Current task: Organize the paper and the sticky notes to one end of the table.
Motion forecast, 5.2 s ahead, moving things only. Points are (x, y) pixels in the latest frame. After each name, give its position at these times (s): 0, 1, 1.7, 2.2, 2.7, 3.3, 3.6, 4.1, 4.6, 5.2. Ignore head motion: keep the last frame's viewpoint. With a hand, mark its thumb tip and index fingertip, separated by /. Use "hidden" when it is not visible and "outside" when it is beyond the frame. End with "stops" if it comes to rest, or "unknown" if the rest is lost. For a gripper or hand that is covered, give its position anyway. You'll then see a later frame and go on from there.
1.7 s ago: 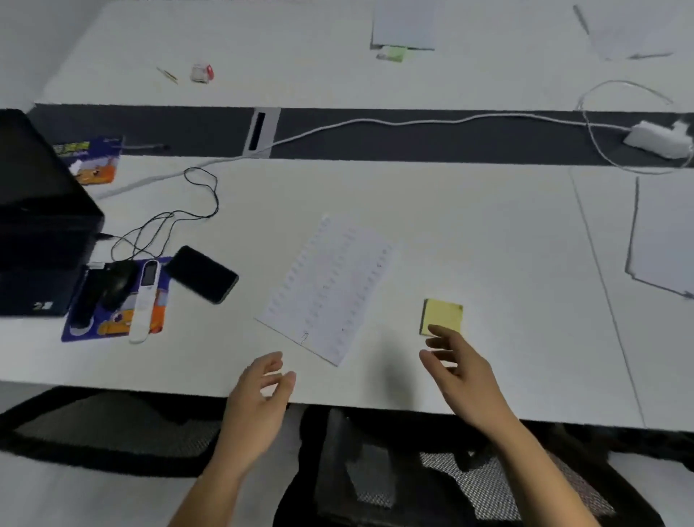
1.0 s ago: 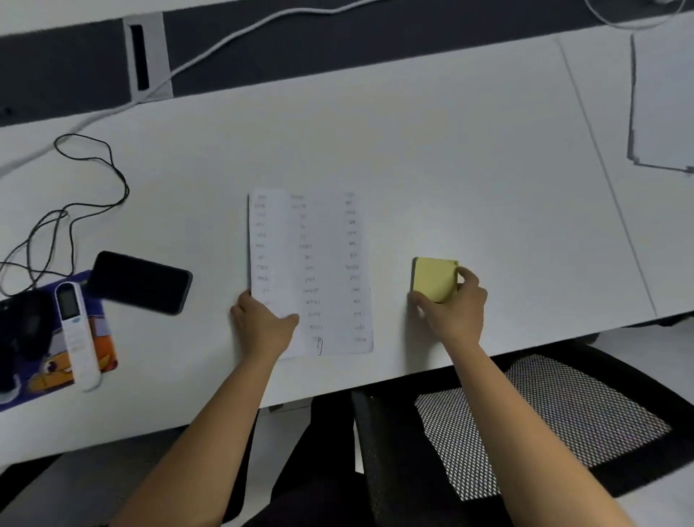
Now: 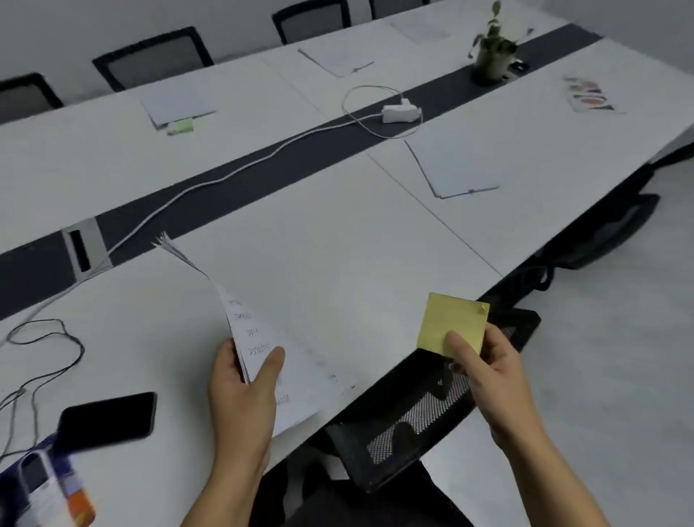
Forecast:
handwritten sheets with paper clip: (271, 342) outside outside outside outside outside outside outside (672, 69) (691, 97)
yellow sticky note pad: (453, 325) outside outside outside outside outside outside outside (666, 13) (674, 42)
left hand: (278, 347)/(267, 334) outside outside outside outside outside outside outside outside outside
right hand: (451, 335)/(451, 325) outside outside outside outside outside outside outside (676, 5)/(676, 5) (685, 33)/(684, 34)

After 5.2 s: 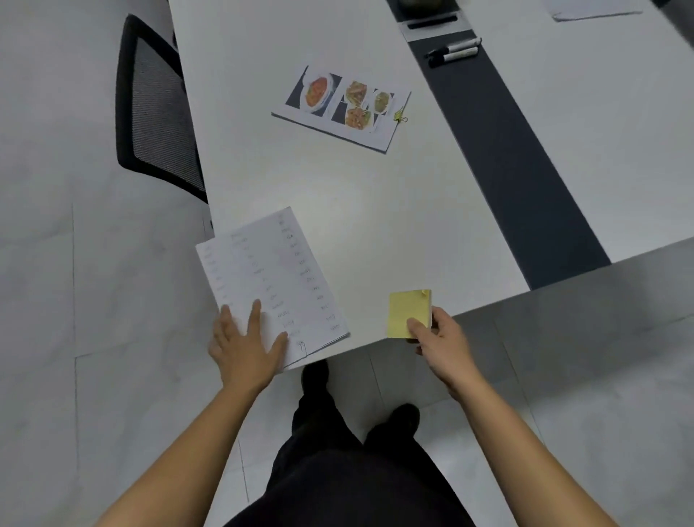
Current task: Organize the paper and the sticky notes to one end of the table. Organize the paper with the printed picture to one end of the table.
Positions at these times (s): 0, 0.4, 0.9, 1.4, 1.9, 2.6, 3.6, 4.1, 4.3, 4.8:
handwritten sheets with paper clip: (271, 285) (285, 273) (289, 275) (297, 288) stops
yellow sticky note pad: (410, 314) (377, 297) stops
clipped sheets with food pictures: (343, 107) (343, 107) (343, 107) (343, 107) (343, 107) (332, 102) (284, 290) (286, 280) (286, 280) (287, 273)
left hand: (285, 333)/(254, 303) (305, 327)/(285, 292) (303, 315)/(283, 282) (269, 200)/(253, 186) (306, 150)/(285, 142) (282, 145)/(249, 141) (231, 326)/(222, 317) (241, 322)/(245, 314) (249, 320)/(253, 319) (196, 240)/(175, 223)
right hand: (411, 320)/(409, 317) (390, 303)/(402, 284) (382, 318)/(391, 279) (440, 220)/(462, 202) (404, 117)/(424, 115) (392, 114)/(395, 106) (332, 267)/(329, 248) (324, 252)/(338, 231) (321, 263)/(331, 240) (362, 191)/(373, 168)

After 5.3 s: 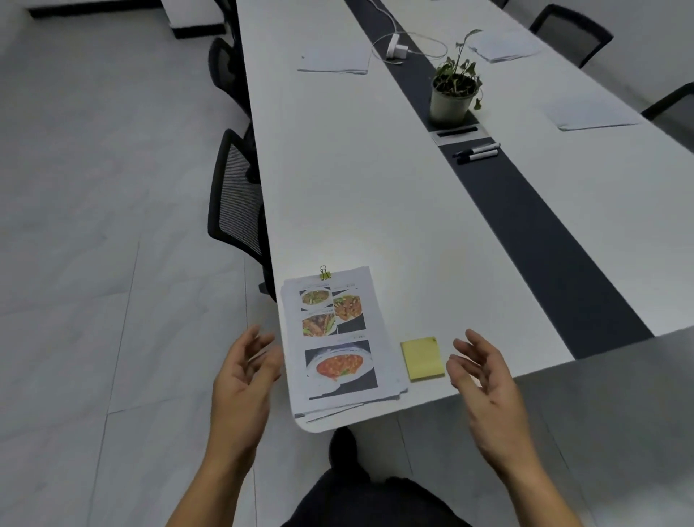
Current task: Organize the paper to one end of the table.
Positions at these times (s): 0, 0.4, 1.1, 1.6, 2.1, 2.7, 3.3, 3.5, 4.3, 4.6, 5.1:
blank sheets with teal binder clip: (335, 56) (335, 56) (335, 56) (335, 56) (335, 56) (335, 56) (335, 56) (333, 56) (293, 48) (291, 38) outside
left hand: (276, 349)/(258, 320) (176, 438)/(158, 403) outside outside (75, 35)/(72, 22) outside (299, 43)/(292, 54) (309, 55)/(304, 51) (270, 48)/(273, 53) (271, 36)/(275, 35) outside
right hand: (451, 362)/(463, 331) (359, 381)/(365, 349) (66, 222)/(75, 198) (109, 93)/(117, 81) (152, 35)/(160, 27) (236, 11)/(246, 8) (254, 36)/(264, 38) (252, 42)/(262, 43) (244, 33)/(253, 34) (242, 29)/(250, 30) (203, 16)/(210, 19)

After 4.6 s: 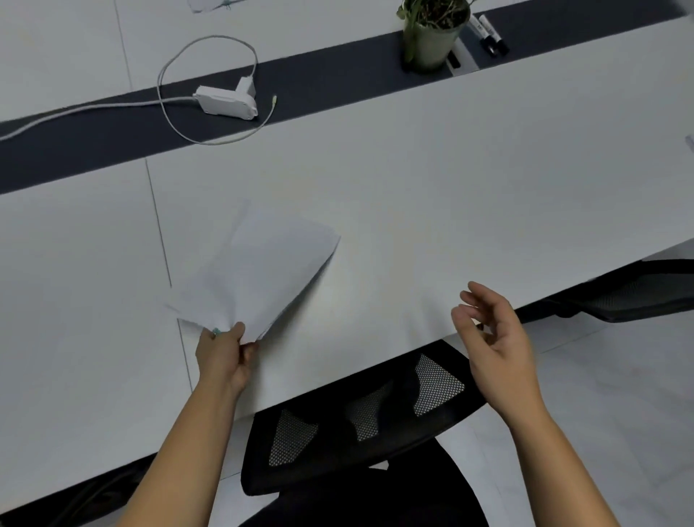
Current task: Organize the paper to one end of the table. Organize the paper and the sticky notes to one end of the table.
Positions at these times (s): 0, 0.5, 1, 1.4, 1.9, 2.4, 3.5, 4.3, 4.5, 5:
blank sheets with teal binder clip: (258, 274) (355, 233) outside outside outside outside outside outside outside hidden
left hand: (246, 326)/(233, 319) (330, 304)/(313, 274) (680, 336)/(682, 304) outside outside outside outside outside outside outside
right hand: (457, 311)/(467, 285) (596, 370)/(610, 340) outside outside outside outside outside outside outside outside

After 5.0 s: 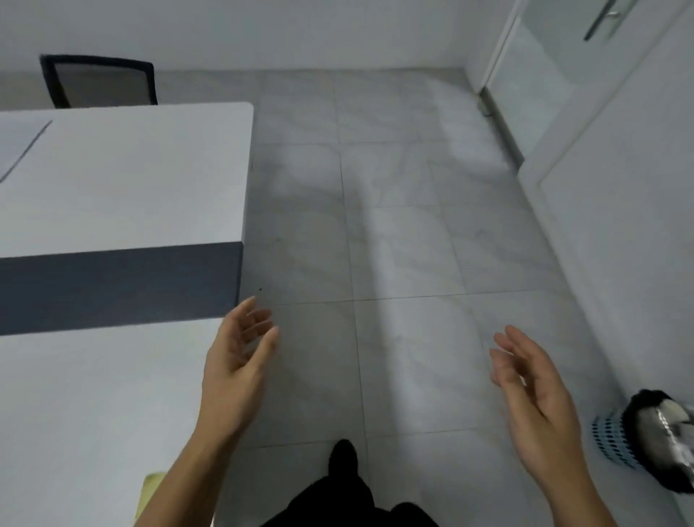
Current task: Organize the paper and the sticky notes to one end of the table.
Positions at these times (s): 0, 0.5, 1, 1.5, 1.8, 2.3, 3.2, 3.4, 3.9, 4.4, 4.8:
left hand: (274, 331)/(257, 298) (330, 106)/(312, 94) (265, 15)/(248, 12) outside outside outside outside outside outside outside outside
right hand: (504, 359)/(505, 330) (451, 104)/(453, 96) outside outside outside outside outside outside outside outside outside

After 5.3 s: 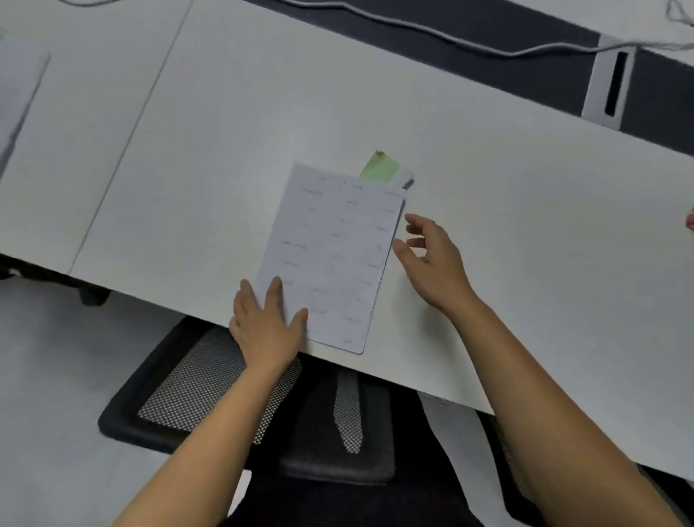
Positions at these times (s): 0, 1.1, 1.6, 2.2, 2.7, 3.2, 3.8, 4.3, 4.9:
handwritten word-list sheets with paper clip: (331, 256) (298, 298) (100, 340) hidden outside hidden hidden hidden outside
green sticky note pad: (385, 172) (391, 287) (353, 313) outside outside outside outside outside outside
left hand: (303, 307)/(272, 277) (278, 357)/(268, 348) (89, 455)/(47, 444) outside outside unknown
right hand: (397, 239)/(407, 215) (401, 277)/(400, 270) (368, 312)/(370, 297) outside outside outside outside outside outside

